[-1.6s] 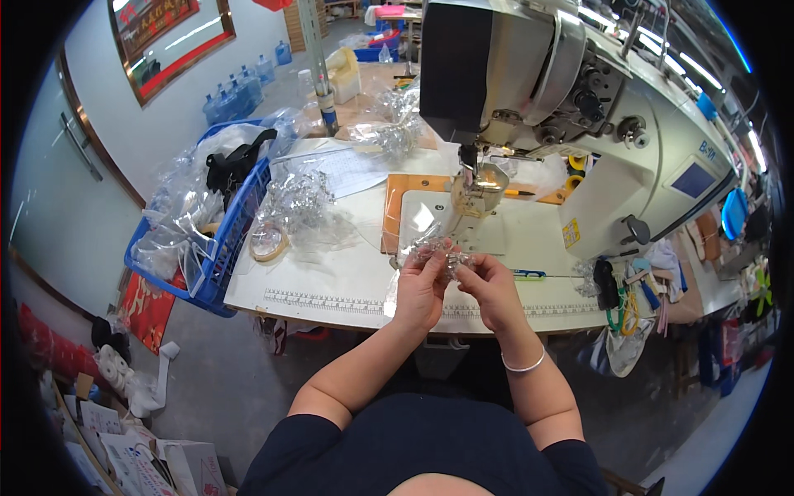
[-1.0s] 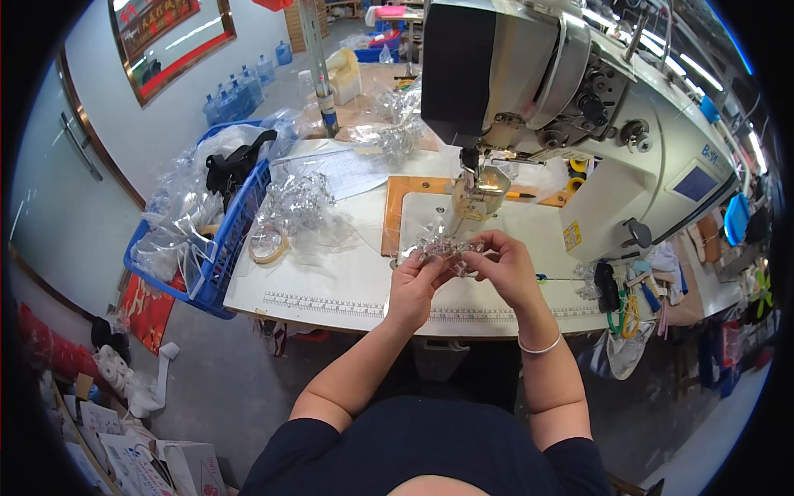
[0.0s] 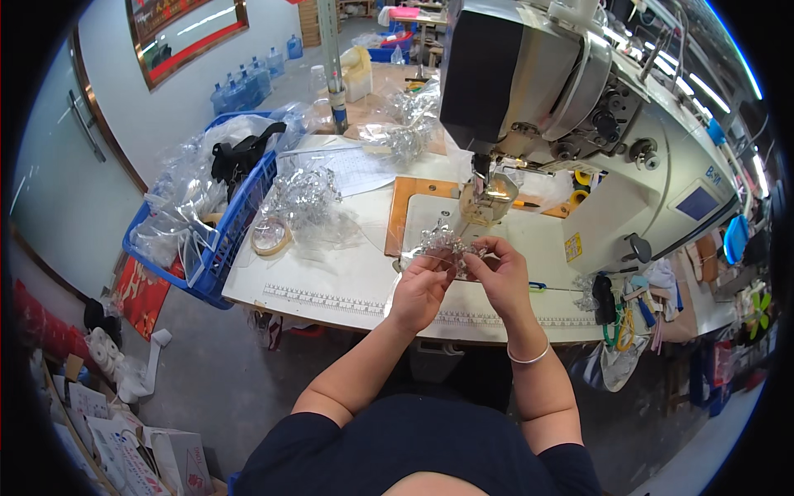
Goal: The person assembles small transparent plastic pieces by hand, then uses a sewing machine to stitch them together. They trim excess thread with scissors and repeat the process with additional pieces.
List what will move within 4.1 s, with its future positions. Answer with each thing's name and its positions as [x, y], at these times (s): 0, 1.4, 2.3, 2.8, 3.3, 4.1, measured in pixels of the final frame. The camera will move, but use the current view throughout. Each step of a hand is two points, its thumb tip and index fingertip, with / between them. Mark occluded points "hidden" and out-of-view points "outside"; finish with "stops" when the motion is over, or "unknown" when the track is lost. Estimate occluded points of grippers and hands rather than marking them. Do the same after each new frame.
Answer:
clear plastic strap with silver rhinestone ornament: [447, 249] [439, 252] [437, 262] stops
left hand: [440, 269]/[449, 241] [441, 257]/[438, 243] [435, 264]/[432, 249] [434, 263]/[428, 248] [442, 275]/[439, 257] [443, 272]/[439, 262]
right hand: [468, 256]/[473, 247] [459, 271]/[470, 247] [471, 273]/[475, 253] [462, 279]/[472, 255] [456, 288]/[466, 273] [463, 282]/[473, 268]

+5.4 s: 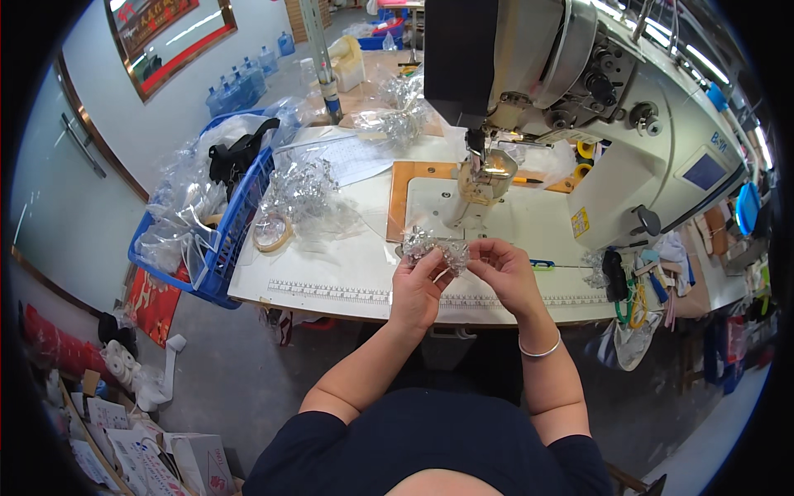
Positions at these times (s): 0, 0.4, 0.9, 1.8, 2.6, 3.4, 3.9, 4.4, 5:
clear plastic strap with silver rhinestone ornament: [435, 249] [436, 250] [438, 252] [440, 256] [439, 255] [436, 265] [435, 258] [434, 259] [433, 267]
left hand: [434, 251]/[436, 241] [436, 254]/[434, 242] [439, 256]/[435, 242] [442, 264]/[440, 249] [443, 272]/[441, 254] [447, 277]/[442, 260] [441, 268]/[438, 255] [441, 265]/[436, 255] [438, 270]/[433, 259]
right hand: [468, 265]/[467, 249] [468, 266]/[469, 252] [469, 265]/[471, 252] [458, 269]/[463, 250] [459, 269]/[464, 250] [452, 283]/[466, 267] [449, 278]/[457, 262] [450, 277]/[456, 257] [449, 287]/[461, 246]

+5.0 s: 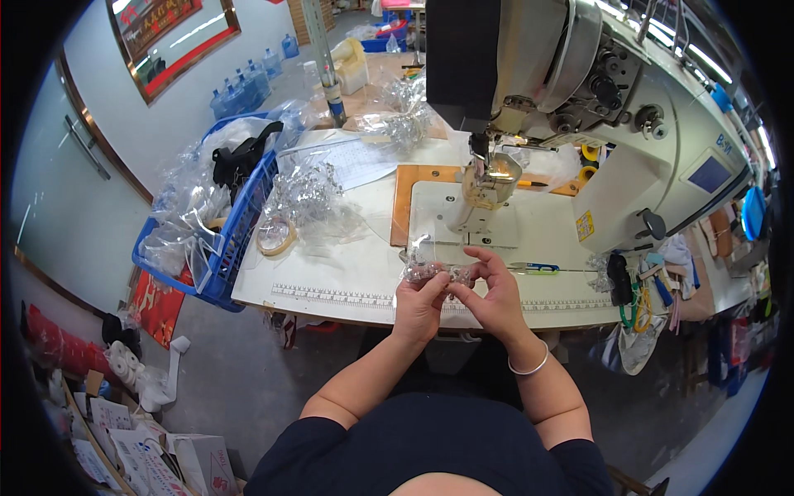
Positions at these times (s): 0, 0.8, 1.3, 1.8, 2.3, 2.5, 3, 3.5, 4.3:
clear plastic strap with silver rhinestone ornament: [438, 272] [445, 338] [452, 341] [459, 329] [491, 258] [481, 215] [478, 181] stops
left hand: [443, 275]/[438, 264] [447, 326]/[455, 323] [445, 337]/[458, 340] [462, 324]/[464, 309] [490, 260]/[492, 230] [481, 221]/[475, 205] [476, 163]/[471, 163] [472, 156]/[477, 156] [467, 156]/[465, 151]
right hand: [453, 292]/[466, 250] [517, 272]/[529, 250] [470, 325]/[474, 311] [482, 311]/[480, 292] [506, 244]/[517, 225] [501, 215]/[514, 199] [501, 176]/[510, 168] [500, 169]/[510, 164] [501, 162]/[502, 166]

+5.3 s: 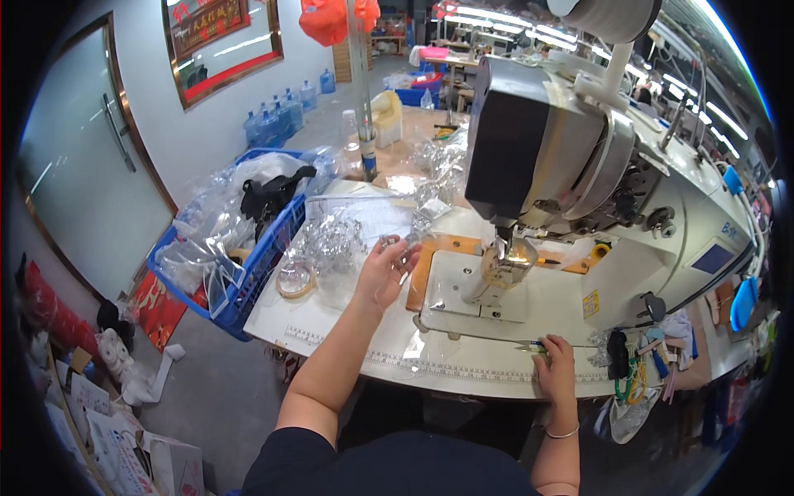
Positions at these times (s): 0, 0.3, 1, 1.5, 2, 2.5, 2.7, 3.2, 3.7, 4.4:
clear plastic strap with silver rhinestone ornament: [409, 244] [420, 288] [443, 323] [440, 327] [462, 337] [447, 316] [446, 320] [438, 350] [438, 358] [420, 339]
blue and green thread snips: [535, 346] [534, 339] [481, 334] [480, 335] [517, 337] [507, 339] [508, 343] [520, 365] [462, 359] [512, 341]
left hand: [403, 243]/[399, 238] [415, 295]/[410, 286] [421, 335]/[430, 318] [427, 343]/[434, 323] [438, 364]/[447, 356] [455, 355]/[445, 308] [453, 344]/[439, 305] [429, 360]/[447, 376] [428, 366]/[448, 384] [411, 337]/[420, 321]
right hand: [538, 355]/[544, 341] [539, 347]/[538, 341] [468, 334]/[482, 324] [472, 344]/[487, 332] [488, 342]/[485, 322] [480, 325]/[482, 312] [479, 332]/[490, 317] [511, 369]/[518, 351] [465, 367]/[474, 354] [509, 347]/[519, 336]

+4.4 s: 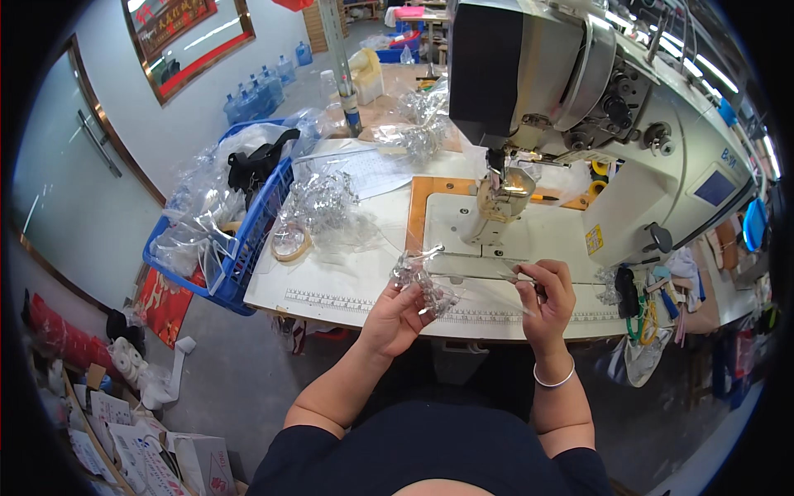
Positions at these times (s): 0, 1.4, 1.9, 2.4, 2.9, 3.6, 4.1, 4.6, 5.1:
clear plastic strap with silver rhinestone ornament: [423, 283] [441, 280] [447, 283] [450, 266] [453, 273] [458, 293] [443, 256] [448, 260] [440, 269]
blue and green thread snips: [520, 277] [489, 305] [480, 310] [483, 272] [476, 285] [478, 290] [544, 289] [518, 283] [511, 284]
left hand: [413, 281]/[421, 265] [438, 279]/[447, 280] [449, 295]/[456, 284] [461, 292]/[464, 275] [463, 289]/[466, 266] [437, 261]/[458, 260] [401, 253]/[419, 231] [386, 272]/[414, 248] [369, 282]/[401, 266]
right hand: [516, 284]/[526, 270] [488, 314]/[495, 291] [487, 312]/[491, 295] [463, 279]/[462, 256] [469, 277]/[462, 246] [465, 291]/[454, 279] [524, 272]/[510, 270] [486, 274]/[483, 263] [479, 277]/[474, 267]

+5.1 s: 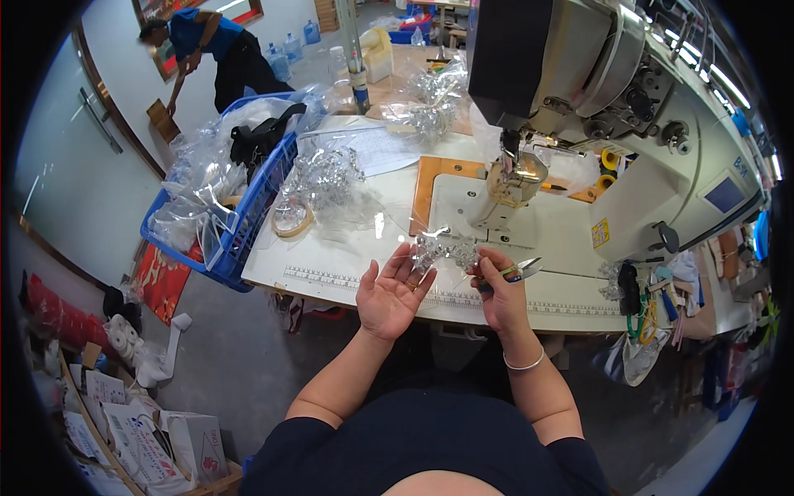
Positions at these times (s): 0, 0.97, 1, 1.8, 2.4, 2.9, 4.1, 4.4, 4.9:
clear plastic strap with silver rhinestone ornament: [444, 252] [435, 257] [435, 257] [449, 268] [426, 238] [417, 251] [418, 261] [423, 269] [414, 253]
blue and green thread snips: [516, 272] [506, 269] [506, 269] [523, 250] [497, 252] [484, 265] [476, 260] [481, 261] [489, 262]
left hand: [372, 262]/[405, 246] [362, 265]/[390, 249] [363, 265]/[389, 249] [379, 278]/[386, 259] [417, 238]/[419, 225] [409, 252]/[407, 232] [428, 274]/[428, 264] [438, 277]/[435, 267] [419, 260]/[425, 248]
right hand: [484, 262]/[479, 252] [474, 262]/[469, 252] [473, 261]/[468, 251] [496, 244]/[490, 242] [466, 257]/[460, 248] [449, 274]/[453, 259] [447, 266]/[449, 259] [453, 267]/[466, 254] [463, 264]/[465, 248]

